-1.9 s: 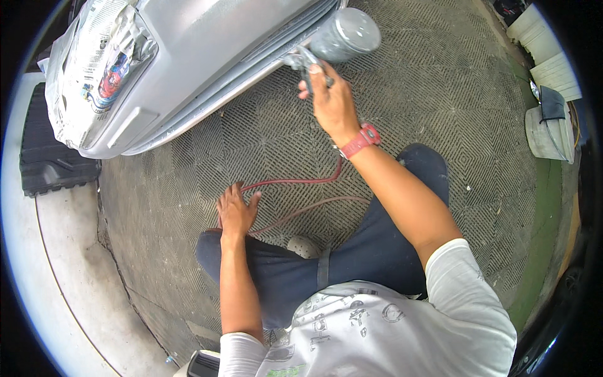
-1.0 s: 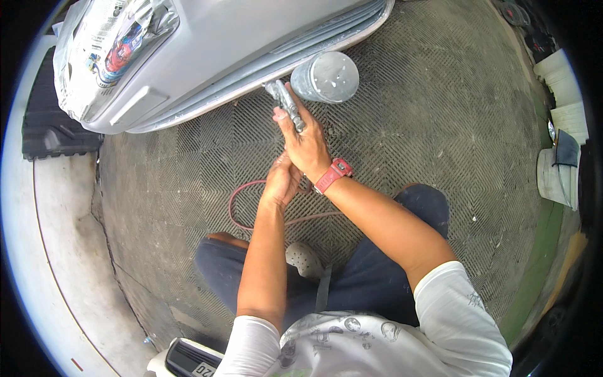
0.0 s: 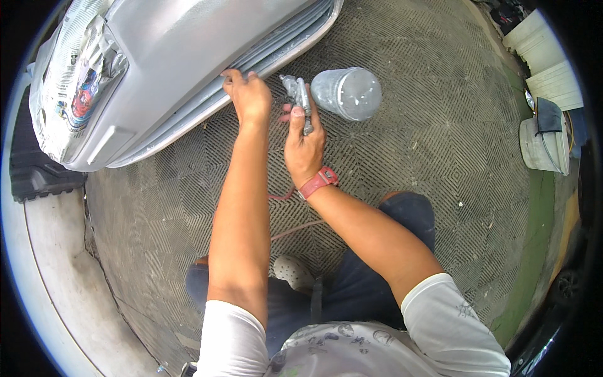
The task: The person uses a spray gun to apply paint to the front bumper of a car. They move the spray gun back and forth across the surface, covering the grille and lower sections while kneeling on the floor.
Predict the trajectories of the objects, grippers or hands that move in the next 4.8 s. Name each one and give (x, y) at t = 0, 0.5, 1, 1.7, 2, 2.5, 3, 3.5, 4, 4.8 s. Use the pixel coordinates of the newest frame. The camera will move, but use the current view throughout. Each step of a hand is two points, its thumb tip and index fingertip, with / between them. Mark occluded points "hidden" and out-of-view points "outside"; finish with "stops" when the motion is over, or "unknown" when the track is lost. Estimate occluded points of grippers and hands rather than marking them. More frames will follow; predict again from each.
grey paint spray gun with cup and red air hose: (320, 92) (290, 96) (251, 106) (282, 79) (315, 56) (363, 44) (303, 58) (311, 53) (312, 49) (360, 40)
left hand: (251, 73)/(225, 70) (242, 128)/(247, 121) (251, 167)/(258, 154) (255, 149)/(259, 148) (258, 154)/(254, 150) (267, 152)/(259, 140) (273, 143)/(263, 127) (264, 125)/(245, 100) (276, 85)/(254, 72) (303, 80)/(290, 59)
right hand: (294, 106)/(306, 85) (262, 118)/(274, 87) (229, 128)/(240, 102) (258, 97)/(269, 72) (293, 66)/(288, 64) (344, 46)/(337, 44) (285, 77)/(286, 64) (296, 68)/(289, 65) (299, 63)/(288, 77) (351, 45)/(330, 53)

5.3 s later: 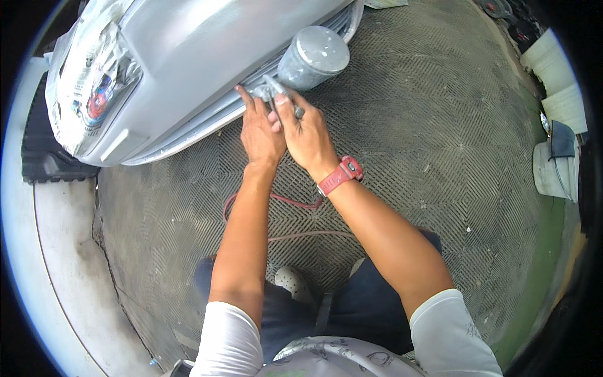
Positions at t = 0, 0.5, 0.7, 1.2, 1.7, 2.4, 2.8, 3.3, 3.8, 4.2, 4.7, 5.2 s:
grey paint spray gun with cup and red air hose: (292, 75) (391, 31) (403, 29) (370, 53) (324, 75) (264, 102) (294, 89) (281, 90) (270, 106) (289, 98) (281, 99) (343, 67)
left hand: (280, 108)/(261, 95) (283, 144)/(280, 117) (277, 186)/(271, 157) (338, 128)/(344, 125) (312, 145)/(323, 147) (274, 186)/(266, 170) (276, 186)/(269, 167) (273, 187)/(267, 166) (271, 179)/(261, 159) (277, 177)/(270, 159) (289, 177)/(283, 158) (288, 178)/(282, 159)
right hand: (274, 98)/(275, 87) (379, 29)/(360, 35) (393, 25)/(372, 30) (355, 52)/(345, 63) (310, 84)/(304, 92) (255, 122)/(255, 120) (279, 107)/(277, 106) (265, 107)/(266, 108) (240, 113)/(240, 91) (274, 106)/(274, 108) (273, 110)/(271, 115) (331, 68)/(325, 70)

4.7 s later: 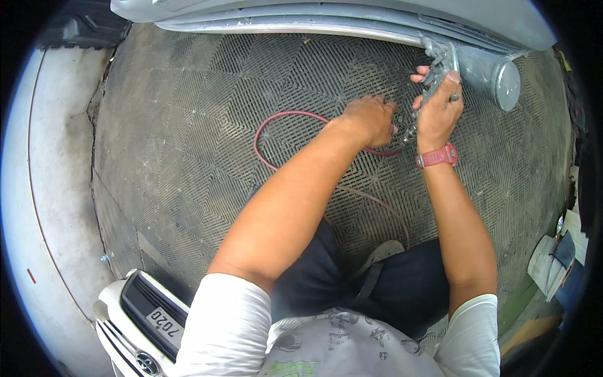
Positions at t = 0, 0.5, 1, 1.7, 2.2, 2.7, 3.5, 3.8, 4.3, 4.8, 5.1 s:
grey paint spray gun with cup and red air hose: (462, 66) (515, 90) (523, 99) (546, 108) (560, 114) (539, 92) (527, 86) (542, 93) stops
left hand: (394, 131)/(391, 107) (392, 131)/(388, 107) (391, 129)/(387, 107) (385, 131)/(383, 108) (382, 132)/(379, 107) (379, 132)/(376, 108) (365, 134)/(361, 109) (364, 131)/(360, 107) stops
right hand: (455, 70)/(430, 65) (514, 85)/(492, 72) (522, 95)/(501, 80) (547, 102)/(527, 85) (562, 110)/(544, 90) (537, 85)/(520, 78) (525, 81)/(507, 73) (542, 88)/(525, 75) (543, 88)/(521, 74) (551, 95)/(529, 74) (547, 93)/(525, 73)

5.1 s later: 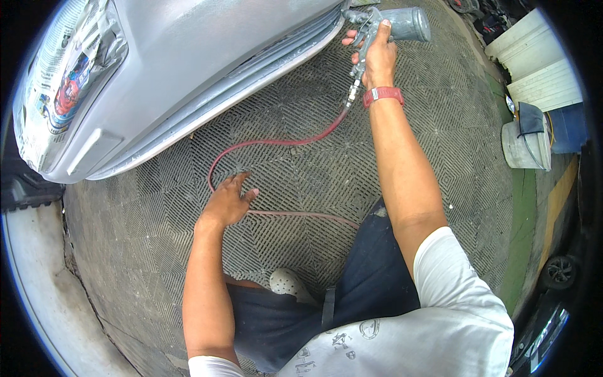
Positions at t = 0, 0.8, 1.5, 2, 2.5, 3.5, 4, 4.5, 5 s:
grey paint spray gun with cup and red air hose: (383, 24) (334, 39) (347, 30) (387, 18) (385, 25) (371, 30) (367, 29) (358, 28) (353, 33)
left hand: (256, 190)/(245, 174) (272, 182)/(260, 165) (272, 183)/(260, 164) (260, 189)/(250, 171) (251, 194)/(241, 178) (257, 192)/(247, 174) (263, 191)/(251, 172) (254, 196)/(245, 179) (301, 133)/(290, 104)
right hand: (387, 21)/(358, 25) (337, 44)/(316, 54) (352, 37)/(325, 48) (383, 19)/(359, 24) (379, 15)/(354, 25) (364, 26)/(348, 36) (359, 28)/(346, 34) (349, 28)/(339, 33) (347, 34)/(341, 32)

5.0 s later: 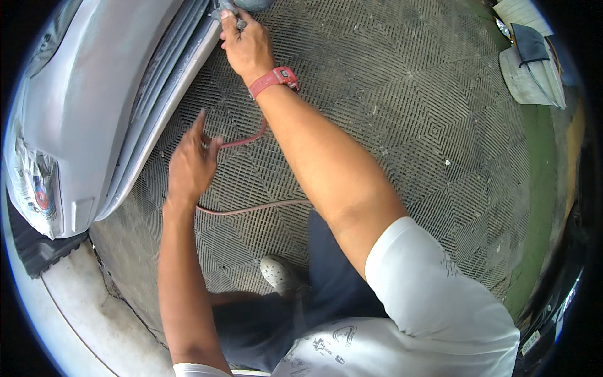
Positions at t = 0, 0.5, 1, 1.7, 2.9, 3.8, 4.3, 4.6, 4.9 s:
grey paint spray gun with cup and red air hose: (236, 7) (237, 6) (244, 2) (252, 1) (271, 2) (226, 35) (232, 29) outside outside
left hand: (218, 138)/(201, 112) (223, 41)/(204, 27) (228, 24)/(200, 14) (227, 32)/(209, 14) (251, 31)/(232, 15) (212, 76)/(211, 71) (234, 69)/(214, 64) (254, 40)/(242, 18) (262, 42)/(251, 12)
right hand: (222, 15)/(227, 12) (224, 22)/(230, 15) (231, 19)/(235, 11) (239, 14)/(244, 11) (258, 7)/(256, 15) (213, 48)/(220, 59) (220, 38)/(225, 50) (263, 2)/(256, 10) outside/(253, 12)

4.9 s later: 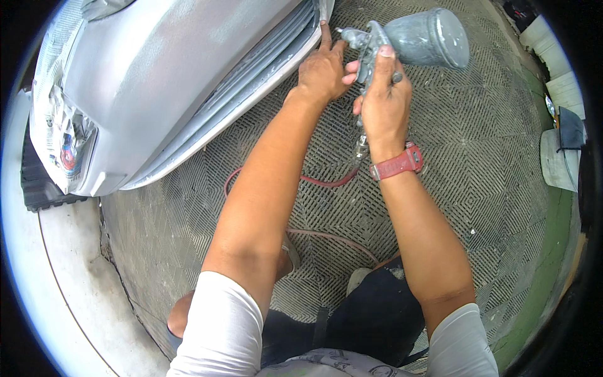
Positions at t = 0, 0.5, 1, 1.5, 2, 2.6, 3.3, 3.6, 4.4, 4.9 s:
grey paint spray gun with cup and red air hose: (392, 43) (406, 30) (332, 43) (259, 94) (309, 124) (329, 61) (294, 87) (229, 141) (234, 159) (229, 176)
left hand: (345, 75)/(341, 41) (340, 18)/outside (308, 78)/(285, 63) (287, 192)/(297, 181) (307, 200)/(311, 193) (280, 213)/(270, 184) (273, 224)/(263, 197) (257, 218)/(248, 200) (256, 208)/(253, 193) (214, 150)/(179, 160)
right hand: (382, 45)/(359, 50) (399, 33)/(361, 35) (322, 67)/(306, 61) (258, 118)/(247, 124) (303, 136)/(287, 139) (324, 66)/(306, 73) (289, 93)/(282, 107) (222, 155)/(228, 160) (229, 173)/(233, 176) (226, 188)/(232, 190)

